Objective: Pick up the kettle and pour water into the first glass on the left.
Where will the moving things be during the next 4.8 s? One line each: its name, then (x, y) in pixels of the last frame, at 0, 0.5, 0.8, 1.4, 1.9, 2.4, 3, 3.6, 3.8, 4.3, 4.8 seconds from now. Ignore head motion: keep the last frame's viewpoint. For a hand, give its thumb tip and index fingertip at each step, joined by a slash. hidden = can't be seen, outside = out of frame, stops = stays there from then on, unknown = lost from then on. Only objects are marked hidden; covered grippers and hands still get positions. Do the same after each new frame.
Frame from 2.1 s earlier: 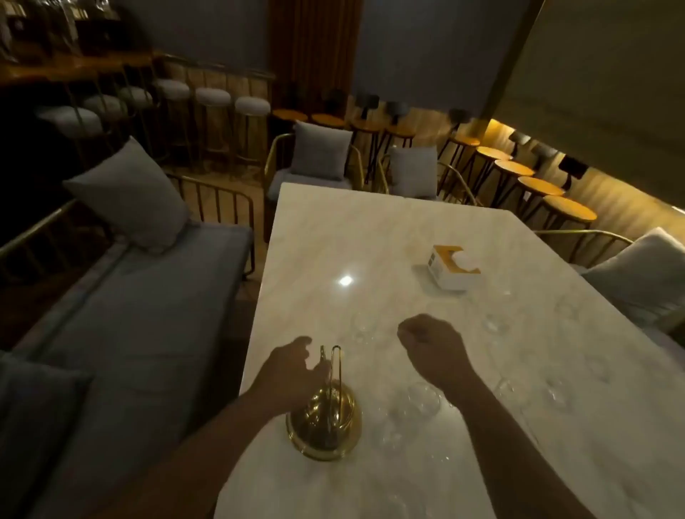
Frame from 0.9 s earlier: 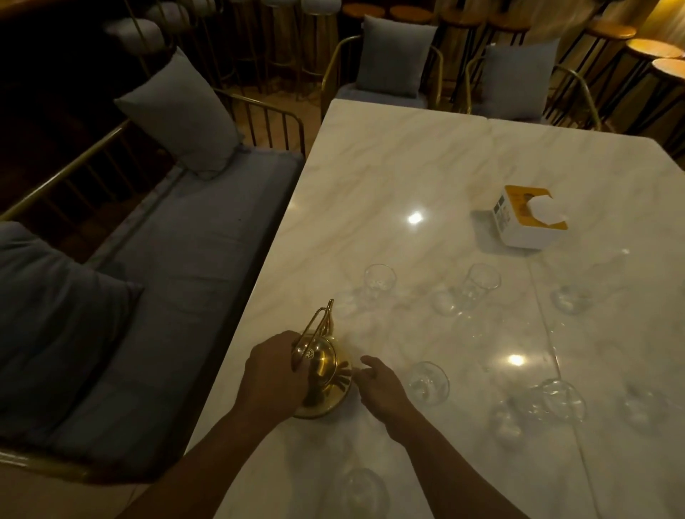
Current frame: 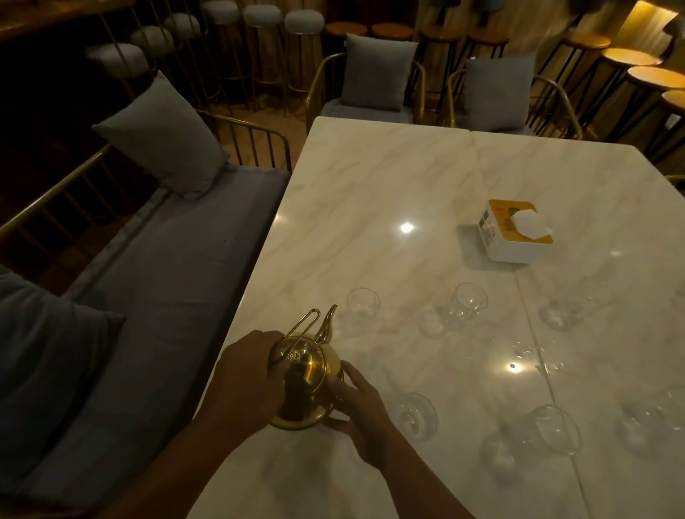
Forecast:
gold metal kettle: (303, 381) (307, 364) (306, 361) (308, 360) (309, 358) (307, 360) (304, 362) (306, 363) (311, 361) (303, 368) (257, 422)
left hand: (285, 354)/(287, 341) (292, 323)/(293, 312) (302, 313)/(301, 292) (317, 311)/(315, 289) (324, 305)/(321, 281) (325, 302)/(322, 280) (324, 302)/(320, 282) (316, 311)/(315, 287) (307, 319)/(307, 295) (287, 329)/(291, 305) (253, 373)/(266, 341)
right hand: (323, 381)/(334, 365) (325, 372)/(339, 356) (327, 367)/(339, 351) (328, 355)/(339, 348) (327, 351)/(338, 348) (326, 349)/(332, 349) (324, 351)/(327, 351) (323, 354)/(338, 349) (324, 360)/(345, 347) (313, 370)/(338, 347) (276, 423)/(320, 397)

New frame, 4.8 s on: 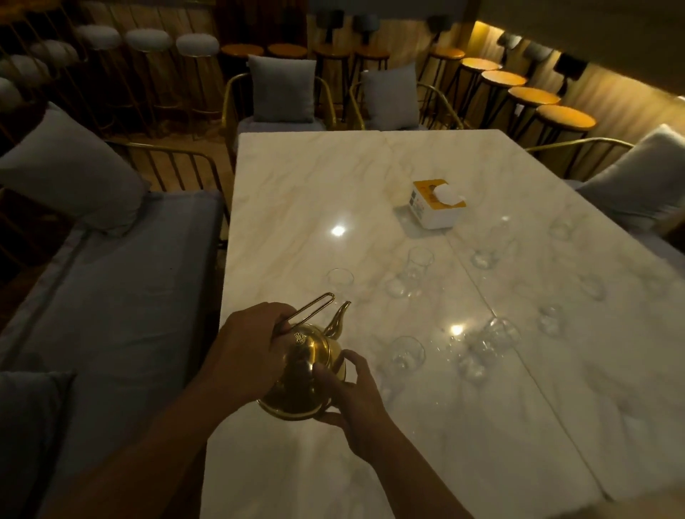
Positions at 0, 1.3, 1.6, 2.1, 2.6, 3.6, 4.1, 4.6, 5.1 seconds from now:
gold metal kettle: (302, 370) (349, 406) (348, 405) (343, 405) (340, 406) (340, 410) (350, 405) (378, 396) (426, 404)
left hand: (292, 328)/(293, 303) (379, 344)/(377, 319) (383, 342)/(382, 321) (380, 342)/(379, 319) (380, 344)/(379, 323) (381, 347)/(378, 323) (364, 357)/(365, 327) (384, 351)/(381, 321) (436, 358)/(429, 303)
right hand: (313, 373)/(336, 352) (373, 402)/(382, 393) (373, 397)/(379, 393) (368, 398)/(374, 394) (366, 400)/(373, 397) (365, 404)/(371, 400) (369, 405)/(380, 388) (395, 389)/(403, 374) (444, 333)/(426, 341)

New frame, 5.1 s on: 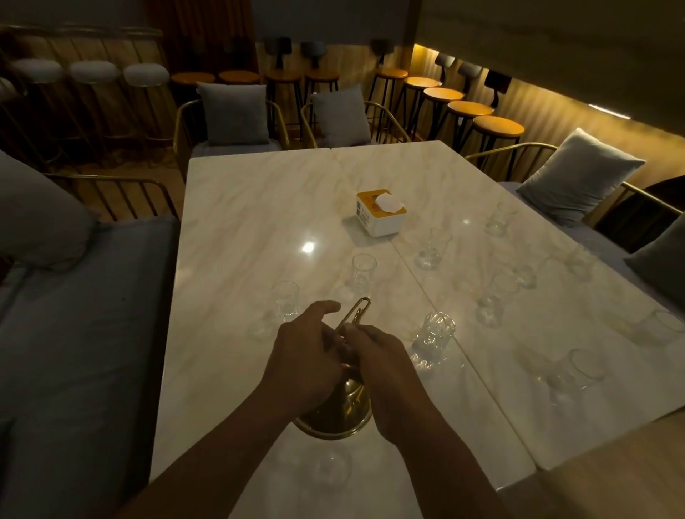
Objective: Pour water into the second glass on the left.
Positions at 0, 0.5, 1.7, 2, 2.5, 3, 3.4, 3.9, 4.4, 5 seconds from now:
gold metal kettle: (336, 394) (391, 405) outside outside outside outside outside outside outside outside
left hand: (347, 350)/(340, 301) (388, 363)/(378, 287) outside outside outside outside outside outside outside outside
right hand: (349, 326)/(332, 335) (399, 343)/(386, 344) outside outside outside/(391, 514) outside/(391, 508) outside/(392, 504) outside/(391, 491) outside/(392, 490) outside/(395, 501)

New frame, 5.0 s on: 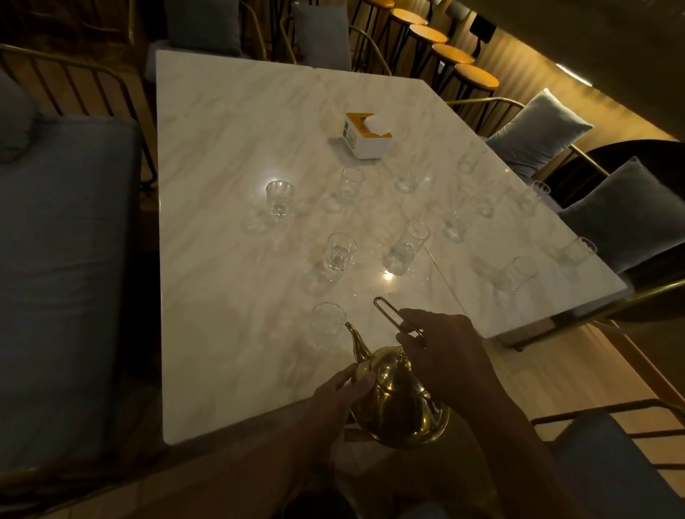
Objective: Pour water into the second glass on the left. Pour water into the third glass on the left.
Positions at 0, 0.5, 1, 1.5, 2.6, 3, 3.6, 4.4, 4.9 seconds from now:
gold metal kettle: (398, 396) (387, 385) (419, 344) (476, 281) (481, 258) (483, 258) (483, 257) (485, 252) (487, 253)
left hand: (378, 377)/(370, 366) (377, 374)/(359, 350) (406, 334)/(397, 314) (463, 270)/(441, 259) (459, 251)/(443, 251) (458, 251)/(450, 253) (458, 249)/(450, 253) (463, 242)/(461, 250) (464, 244)/(462, 251)
right hand: (399, 330)/(398, 308) (409, 344)/(406, 320) (447, 309)/(445, 292) (500, 247)/(498, 231) (489, 216)/(484, 210) (485, 210)/(480, 207) (479, 209)/(479, 208) stops

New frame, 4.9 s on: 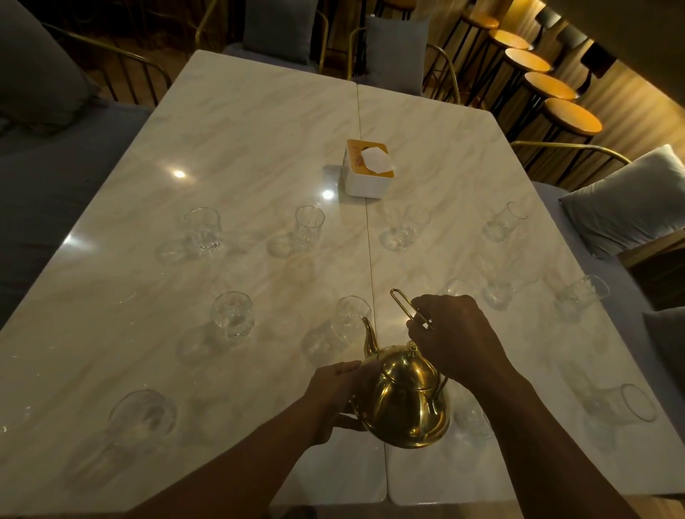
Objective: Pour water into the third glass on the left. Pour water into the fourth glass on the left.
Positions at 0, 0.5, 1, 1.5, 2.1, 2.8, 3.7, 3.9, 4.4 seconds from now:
gold metal kettle: (399, 395) (396, 396) (406, 392) (413, 307) (371, 234) stops
left hand: (378, 364)/(378, 372) (377, 366)/(371, 360) (394, 365)/(377, 350) (392, 294)/(374, 279) (356, 226)/(344, 230) (348, 224)/(341, 236) (345, 228)/(344, 242) stops
right hand: (409, 315)/(415, 320) (413, 330)/(414, 317) (426, 343)/(429, 322) (441, 253)/(438, 231) (373, 185)/(372, 169) (352, 179)/(349, 166) stops

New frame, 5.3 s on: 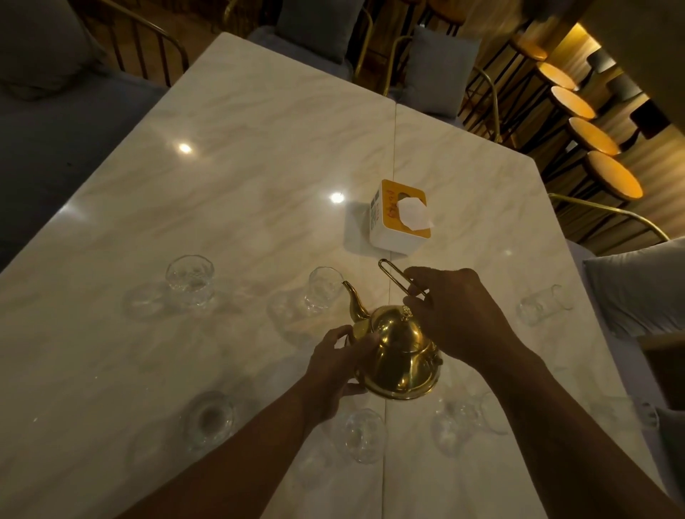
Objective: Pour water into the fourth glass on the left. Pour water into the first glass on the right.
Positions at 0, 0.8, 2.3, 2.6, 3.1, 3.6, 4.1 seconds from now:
gold metal kettle: (395, 351) (524, 466) outside outside outside outside outside
left hand: (378, 336)/(359, 328) (505, 438)/(466, 386) outside outside outside outside outside
right hand: (405, 293)/(402, 272) (601, 447)/(606, 403) outside outside outside outside outside

